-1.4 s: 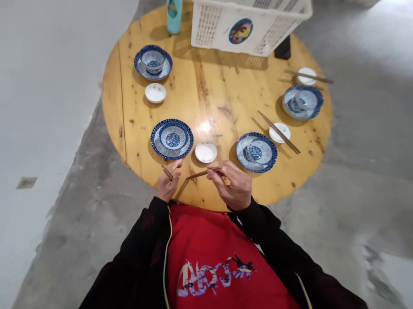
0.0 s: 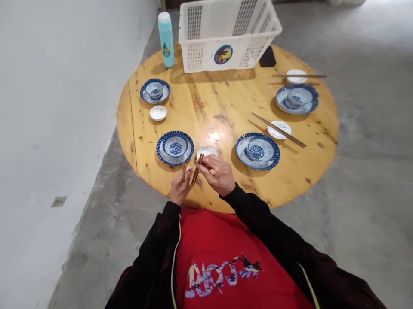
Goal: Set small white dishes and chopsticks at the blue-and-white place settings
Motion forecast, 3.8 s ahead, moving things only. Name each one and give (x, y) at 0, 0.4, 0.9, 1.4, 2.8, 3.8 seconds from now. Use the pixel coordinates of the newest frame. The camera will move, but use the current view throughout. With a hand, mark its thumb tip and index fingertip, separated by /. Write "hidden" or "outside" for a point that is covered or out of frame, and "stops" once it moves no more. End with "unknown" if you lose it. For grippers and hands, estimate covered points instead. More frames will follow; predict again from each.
pair of brown wooden chopsticks: (184, 174) (189, 169) (194, 173) (196, 170) (173, 163) (190, 167)
pair of brown wooden chopsticks: (197, 169) (201, 168) (197, 169) (200, 168) (209, 167) (210, 164)
left hand: (189, 173)/(193, 170) (195, 172)/(200, 167) (201, 174)/(204, 170) (202, 175)/(205, 167) (180, 166)/(185, 166) (193, 176)/(197, 174)
right hand: (198, 166)/(195, 167) (201, 165)/(199, 169) (199, 168)/(197, 172) (198, 174)/(198, 176) (213, 156)/(214, 163) (213, 155)/(216, 164)

